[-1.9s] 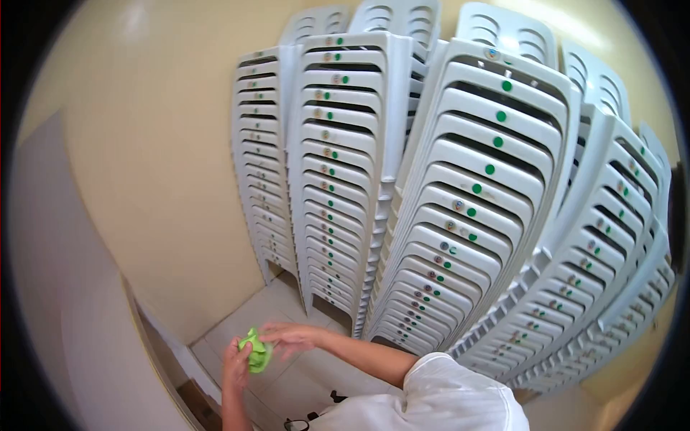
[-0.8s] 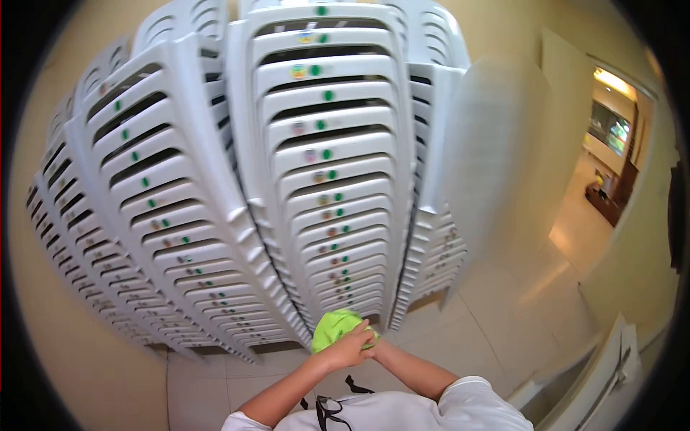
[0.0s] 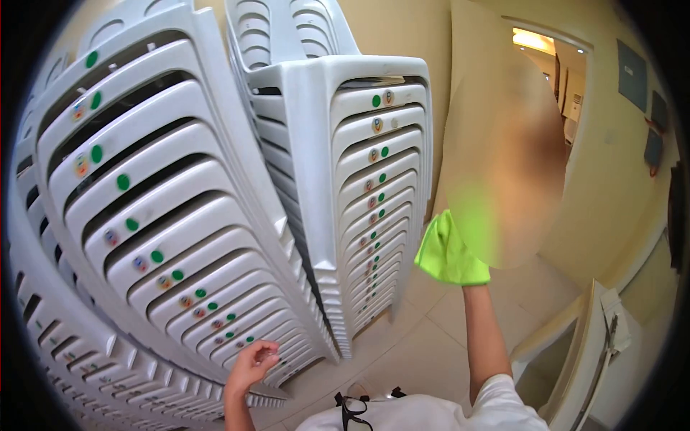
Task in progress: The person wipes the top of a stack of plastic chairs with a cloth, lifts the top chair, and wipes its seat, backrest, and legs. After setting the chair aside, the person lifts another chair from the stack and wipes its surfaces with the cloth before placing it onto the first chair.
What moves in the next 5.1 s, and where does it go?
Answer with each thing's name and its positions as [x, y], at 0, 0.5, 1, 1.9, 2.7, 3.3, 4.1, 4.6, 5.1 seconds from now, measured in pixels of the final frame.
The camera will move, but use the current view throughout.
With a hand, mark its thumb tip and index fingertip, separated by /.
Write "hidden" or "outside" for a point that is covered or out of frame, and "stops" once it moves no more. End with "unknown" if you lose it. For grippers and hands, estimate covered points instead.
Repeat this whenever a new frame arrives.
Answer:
green microfiber cloth: [453, 248] [453, 111] [432, 102] [423, 102] [420, 73] [428, 42] hidden hidden [577, 198]
white plastic chair: [318, 59] [318, 59] [314, 72] [326, 64] [330, 59] [333, 38] hidden hidden [550, 148]
left hand: [279, 357]/[278, 346] [304, 165]/[290, 146] [288, 73]/[285, 76] [293, 59]/[286, 69] [308, 4]/[307, 8] outside unknown
right hand: [479, 209]/[467, 206] [444, 88]/[449, 76] [419, 76]/[411, 72] [425, 82]/[427, 74] [421, 48]/[415, 34] [432, 18]/[424, 8] unknown

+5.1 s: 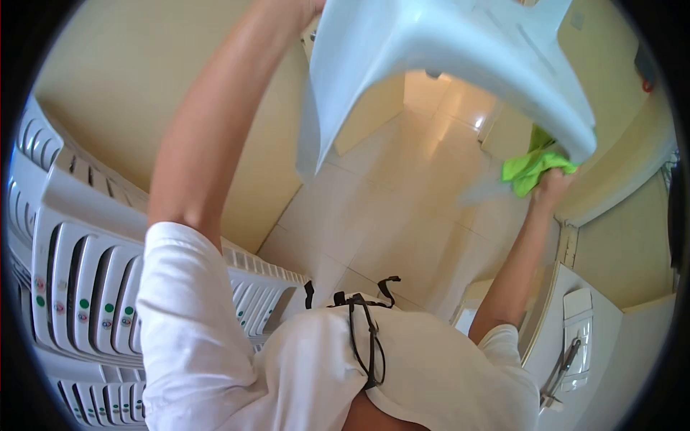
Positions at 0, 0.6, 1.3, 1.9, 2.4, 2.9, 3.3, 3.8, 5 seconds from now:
green microfiber cloth: [536, 162] [444, 215] [442, 236] [400, 203] [401, 208] [421, 196] [419, 199] [401, 219] [404, 197]
white plastic chair: [453, 43] [398, 176] [410, 192] [423, 211] [417, 207] stops
left hand: outside [354, 180]/[360, 184] [374, 189]/[379, 190] [386, 204]/[386, 202] [400, 212]/[402, 203] [421, 198]/[425, 190] [419, 201]/[422, 191] [399, 229]/[401, 219] [402, 206]/[404, 195]
right hand: [556, 155]/[567, 137] [441, 219]/[446, 195] [437, 239]/[453, 224] [401, 225]/[397, 207] [403, 221]/[410, 213] [422, 200]/[426, 191] [422, 203]/[426, 192] [400, 235]/[406, 225] [406, 201]/[414, 193]

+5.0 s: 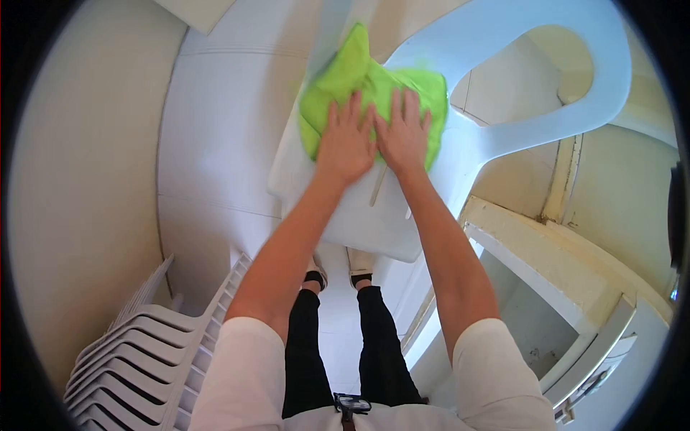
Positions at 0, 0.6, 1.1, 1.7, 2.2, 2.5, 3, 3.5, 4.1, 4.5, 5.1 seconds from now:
green microfiber cloth: [372, 106] [383, 98] [381, 209] [414, 133] [330, 118] [336, 54] hidden hidden [600, 133] [536, 138] [621, 99]
white plastic chair: [394, 124] [394, 124] [394, 124] [394, 124] [394, 124] [394, 124] [485, 61] [454, 85] [464, 110] [458, 134] [541, 166]
left hand: [374, 136]/[371, 102] [365, 136]/[367, 103] [381, 258]/[378, 228] [406, 162]/[409, 136] [300, 150]/[280, 120] [302, 57]/[306, 38] unknown
right hand: [379, 114]/[398, 89] [379, 93]/[400, 72] [388, 243]/[394, 213] [419, 155]/[424, 130] [301, 120]/[325, 87] [298, 47]/[324, 34] unknown

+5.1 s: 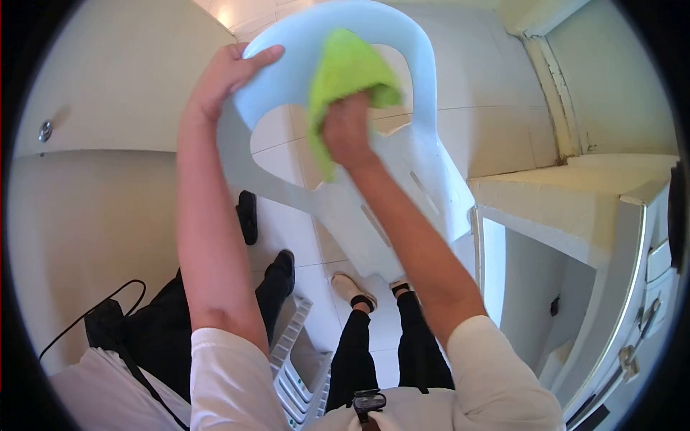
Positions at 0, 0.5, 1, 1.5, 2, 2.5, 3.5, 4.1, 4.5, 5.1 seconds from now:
green microfiber cloth: [349, 86] [321, 151] [225, 129] [332, 169] [349, 233] [359, 252] [350, 191] [312, 208] [356, 266] [334, 265]
white plastic chair: [367, 172] [330, 173] [319, 167] [331, 173] [347, 182] [338, 203] stops
left hand: [279, 48]/[271, 53] [198, 114]/[186, 120] [178, 123]/[160, 118] [196, 112]/[185, 112] [193, 117]/[167, 110] [334, 262]/[331, 252] [362, 178]/[347, 159] [306, 192]/[280, 197] [374, 271]/[362, 253] [308, 252]/[306, 248]
right hand: [320, 102]/[319, 79] [291, 153]/[298, 149] [210, 158]/[216, 131] [302, 180]/[307, 168] [359, 248]/[349, 234] [362, 284]/[360, 266] [404, 226]/[407, 205] [405, 222]/[409, 202] unknown

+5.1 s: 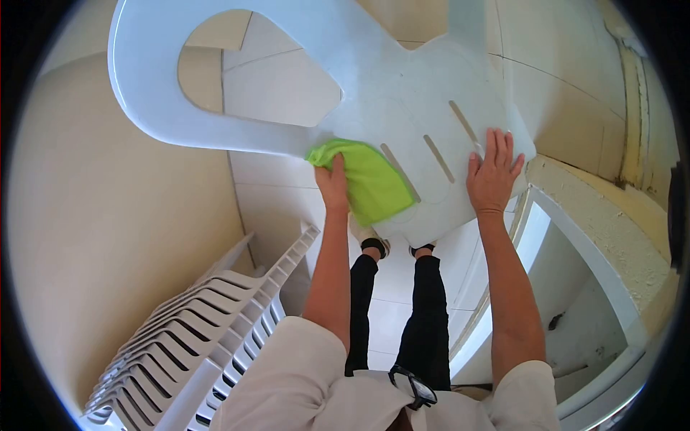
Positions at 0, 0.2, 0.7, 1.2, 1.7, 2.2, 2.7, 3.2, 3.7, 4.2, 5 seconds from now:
green microfiber cloth: [364, 178] [345, 161] [223, 100] hidden outside outside hidden [305, 138] [353, 177] [450, 83] [430, 132]
white plastic chair: [388, 113] [388, 113] [388, 113] [388, 113] [388, 113] [388, 113] [388, 113] [388, 113] [388, 113] [388, 113] [406, 80]
left hand: [334, 149]/[333, 145] [318, 136]/[314, 131] [184, 95]/[174, 84] unknown

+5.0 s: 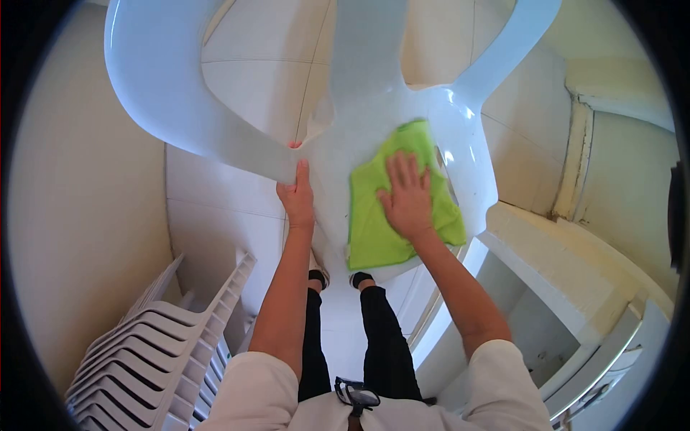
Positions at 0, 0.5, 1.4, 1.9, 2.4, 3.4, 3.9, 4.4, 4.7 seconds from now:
green microfiber cloth: [401, 201] [349, 91] [564, 7] [455, 83] [505, 14] [386, 130] [448, 118] [355, 130] [411, 176]
white plastic chair: [377, 135] [379, 129] [389, 128] [383, 132] [388, 135] [394, 98] stops
left hand: [303, 155]/[292, 141] [306, 162]/[299, 150] [312, 159]/[302, 145] [314, 159]/[305, 143] [307, 162]/[297, 146] [361, 124]/[356, 99] [442, 115]/[456, 95] [335, 144]/[312, 119] [420, 196]/[402, 167]
right hand: [373, 196]/[376, 164] [315, 50]/[390, 47] unknown

